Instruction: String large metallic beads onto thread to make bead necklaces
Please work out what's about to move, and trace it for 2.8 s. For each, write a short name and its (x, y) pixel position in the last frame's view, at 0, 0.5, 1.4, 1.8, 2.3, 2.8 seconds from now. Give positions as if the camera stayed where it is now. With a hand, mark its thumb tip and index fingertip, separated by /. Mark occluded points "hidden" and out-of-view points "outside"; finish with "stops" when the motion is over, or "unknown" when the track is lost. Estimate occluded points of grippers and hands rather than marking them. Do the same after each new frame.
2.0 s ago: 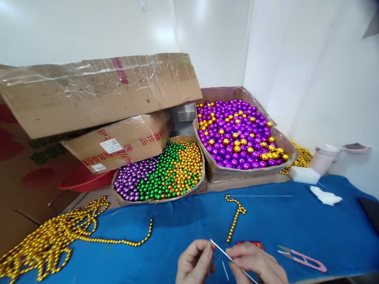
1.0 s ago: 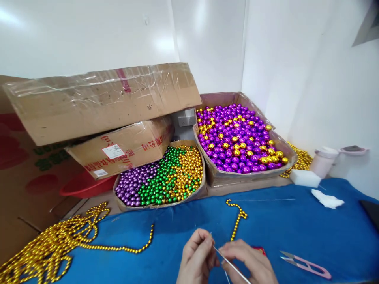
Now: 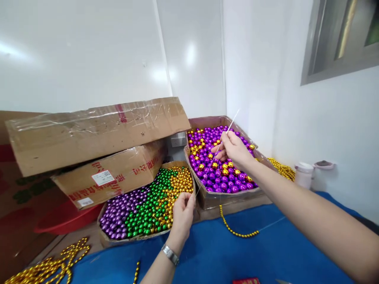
long metal beading needle: (227, 131) (213, 127) (192, 85) (245, 47) (226, 122) (207, 161)
short gold bead strand on thread: (235, 233) (238, 233) (247, 228) (244, 223) (243, 224) (224, 220)
left hand: (195, 194)/(195, 202) (201, 207)/(198, 216) (227, 176)/(226, 181) (222, 152)/(221, 156) (217, 213)/(217, 222) (188, 244)/(190, 250)
right hand: (220, 135)/(219, 142) (210, 135)/(208, 141) (196, 98)/(194, 107) (246, 65)/(239, 75) (227, 131)/(224, 138) (215, 177)/(210, 178)

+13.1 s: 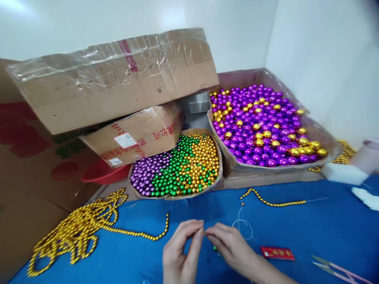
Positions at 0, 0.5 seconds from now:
left hand: (200, 235)/(201, 231) (227, 233)/(229, 229)
right hand: (209, 238)/(200, 239) (223, 225)/(213, 228)

